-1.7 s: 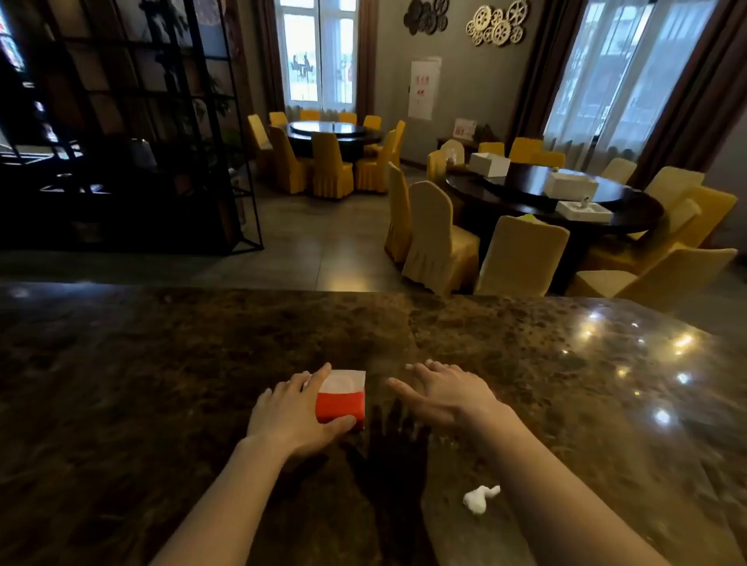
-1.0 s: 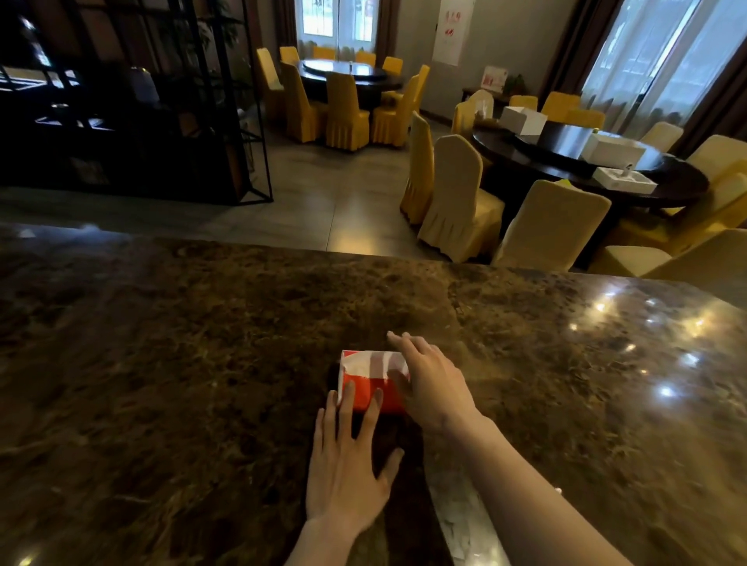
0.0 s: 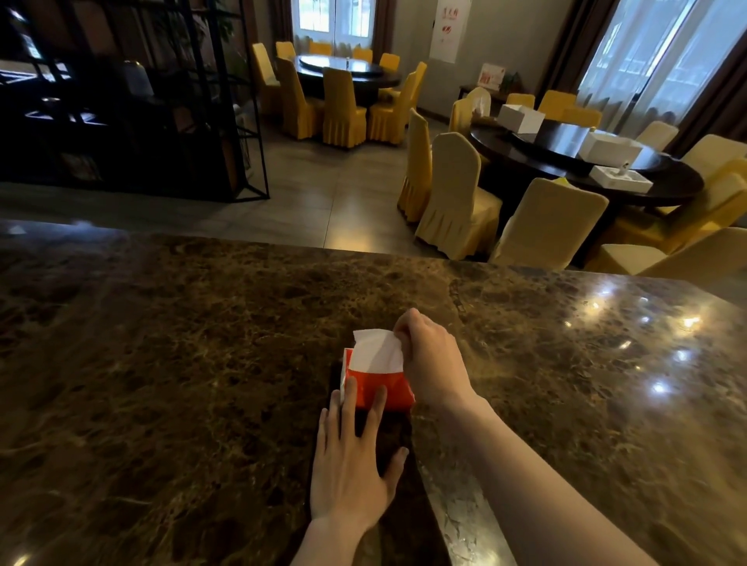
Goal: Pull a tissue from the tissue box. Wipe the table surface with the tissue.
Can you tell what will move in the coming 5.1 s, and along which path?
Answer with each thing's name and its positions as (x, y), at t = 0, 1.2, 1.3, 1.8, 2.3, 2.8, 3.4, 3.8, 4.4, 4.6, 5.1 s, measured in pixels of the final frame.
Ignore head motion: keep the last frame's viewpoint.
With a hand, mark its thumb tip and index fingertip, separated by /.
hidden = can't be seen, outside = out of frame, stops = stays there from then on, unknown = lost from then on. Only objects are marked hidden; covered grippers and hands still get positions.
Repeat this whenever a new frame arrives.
white tissue: (379, 351) (394, 314) (406, 309) (522, 375) (582, 474) (532, 478) (547, 471) (523, 485) (505, 517) (501, 509) (551, 454)
left hand: (408, 446)/(378, 389) (410, 446)/(378, 386) (410, 443)/(376, 383) (452, 456)/(424, 388) (495, 491)/(467, 425) (496, 491)/(464, 426) (479, 477)/(464, 425) (472, 473)/(465, 425) (465, 472)/(466, 424) stops
right hand: (405, 337)/(397, 331) (426, 278)/(428, 251) (438, 275)/(443, 245) (578, 331)/(565, 328) (595, 492)/(578, 478) (543, 519)/(536, 479) (551, 513)/(547, 472) (576, 517)/(551, 505) (537, 490)/(534, 456) (506, 530)/(497, 483) (552, 482)/(543, 474)

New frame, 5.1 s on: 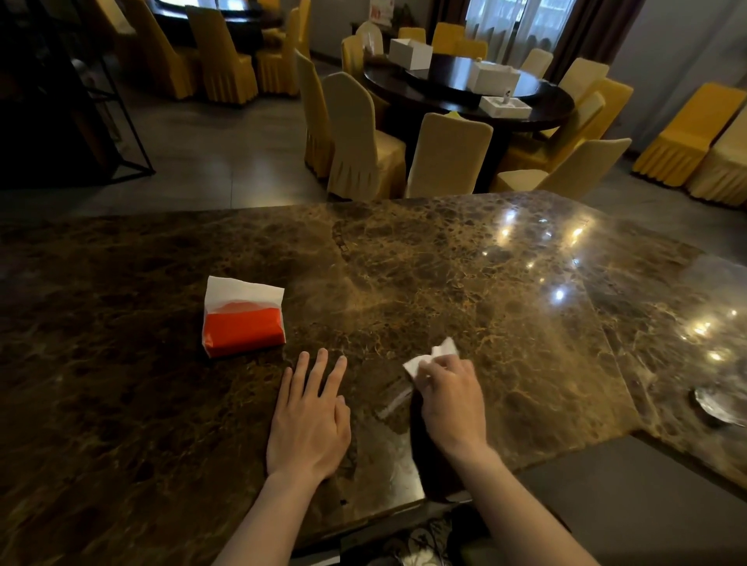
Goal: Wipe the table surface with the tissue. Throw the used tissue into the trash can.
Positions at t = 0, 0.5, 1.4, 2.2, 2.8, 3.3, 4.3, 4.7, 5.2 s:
white tissue: (432, 361) (444, 365) (433, 359) (444, 356) (467, 337) (394, 376) (411, 415) (375, 485) outside
right hand: (424, 383)/(416, 378) (446, 395)/(434, 374) (442, 369)/(436, 363) (454, 376)/(438, 361) (482, 352)/(471, 335) (402, 389)/(388, 380) (425, 401)/(413, 394) (379, 482)/(380, 456) outside

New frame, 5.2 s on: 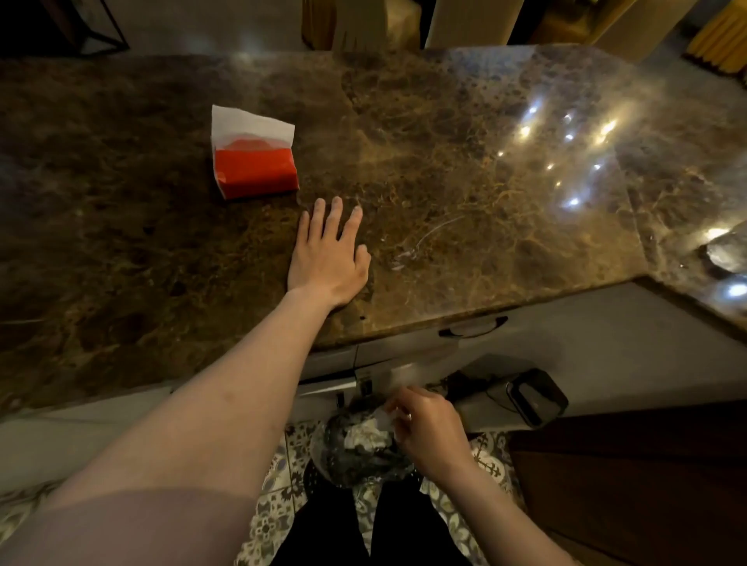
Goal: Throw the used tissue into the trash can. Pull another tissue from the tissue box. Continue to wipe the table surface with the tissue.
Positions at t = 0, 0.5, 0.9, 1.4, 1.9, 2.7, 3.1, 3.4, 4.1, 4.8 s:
red tissue pack: (254, 167) (254, 167) (254, 167) (254, 167) (254, 167) (252, 166) (266, 173) (262, 164) (259, 149) (259, 149)
white tissue: (385, 418) (372, 425) hidden hidden hidden hidden hidden hidden hidden hidden
white tissue: (252, 127) (252, 127) (252, 127) (252, 127) (238, 125) (235, 103) (241, 96) (305, 22) (418, 234) (426, 221)
left hand: (361, 244)/(354, 206) (360, 244)/(355, 205) (363, 242)/(355, 203) (329, 228)/(295, 184) (306, 231)/(272, 195) (302, 230)/(266, 193) (311, 226)/(270, 173) (306, 215)/(265, 164) (350, 219)/(332, 183) (337, 214)/(332, 182)
right hand: (399, 418)/(385, 410) (389, 430)/(379, 405) (416, 268)/(422, 285) (287, 113)/(292, 104) (260, 124)/(259, 124) (243, 74)/(245, 71) (251, 63)/(253, 63) outside (392, 259)/(394, 253) (418, 227)/(432, 195)

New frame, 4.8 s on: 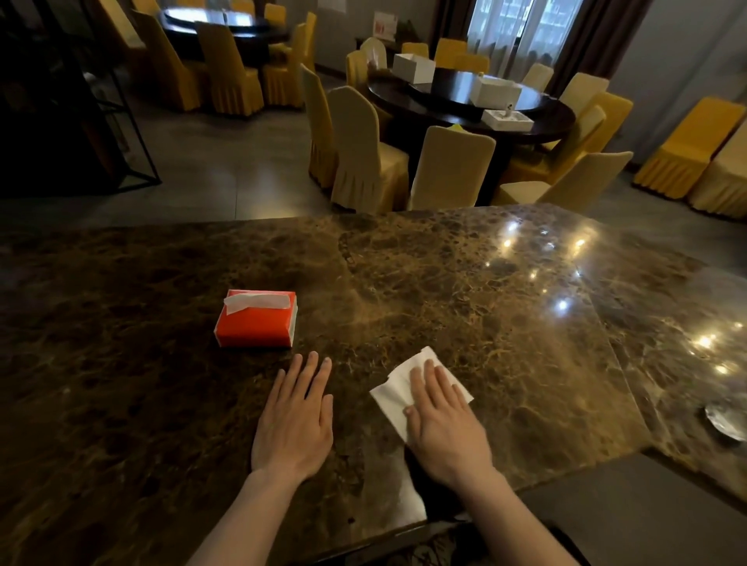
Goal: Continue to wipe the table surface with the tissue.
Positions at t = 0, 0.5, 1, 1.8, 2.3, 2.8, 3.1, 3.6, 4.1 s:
white tissue: (418, 391) (400, 404) (446, 374) (438, 363) (447, 344) (371, 398) (467, 363) (383, 410) (487, 375)
right hand: (410, 401)/(422, 363) (386, 421)/(402, 378) (451, 382)/(448, 374) (438, 374)/(429, 363) (439, 366)/(433, 354) (370, 428)/(354, 420) (459, 387)/(451, 377) (370, 453)/(359, 432) (484, 405)/(465, 396)

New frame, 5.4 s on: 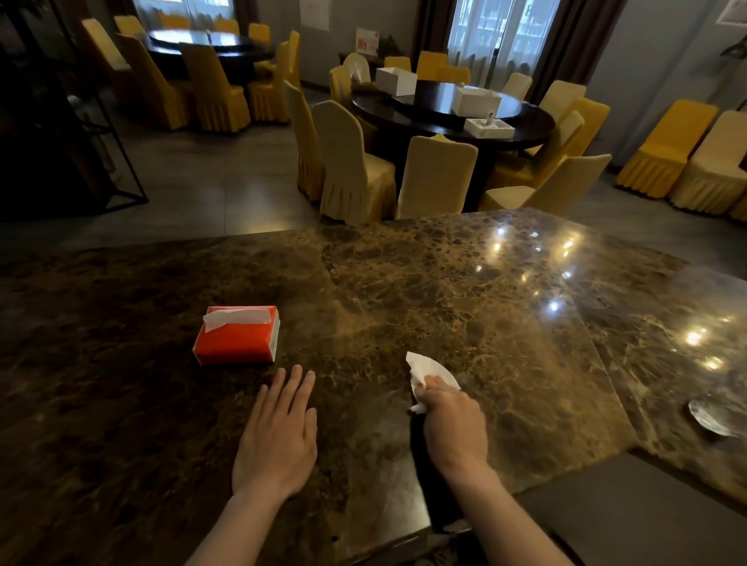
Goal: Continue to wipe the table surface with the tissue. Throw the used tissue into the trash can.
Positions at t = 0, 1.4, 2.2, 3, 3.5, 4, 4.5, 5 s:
white tissue: (430, 377) (339, 414) (412, 420) (408, 419) (370, 543) outside outside outside
right hand: (424, 402)/(411, 389) (347, 443)/(328, 421) (422, 468)/(403, 442) (396, 421)/(385, 398) (393, 497)/(362, 514) outside outside outside

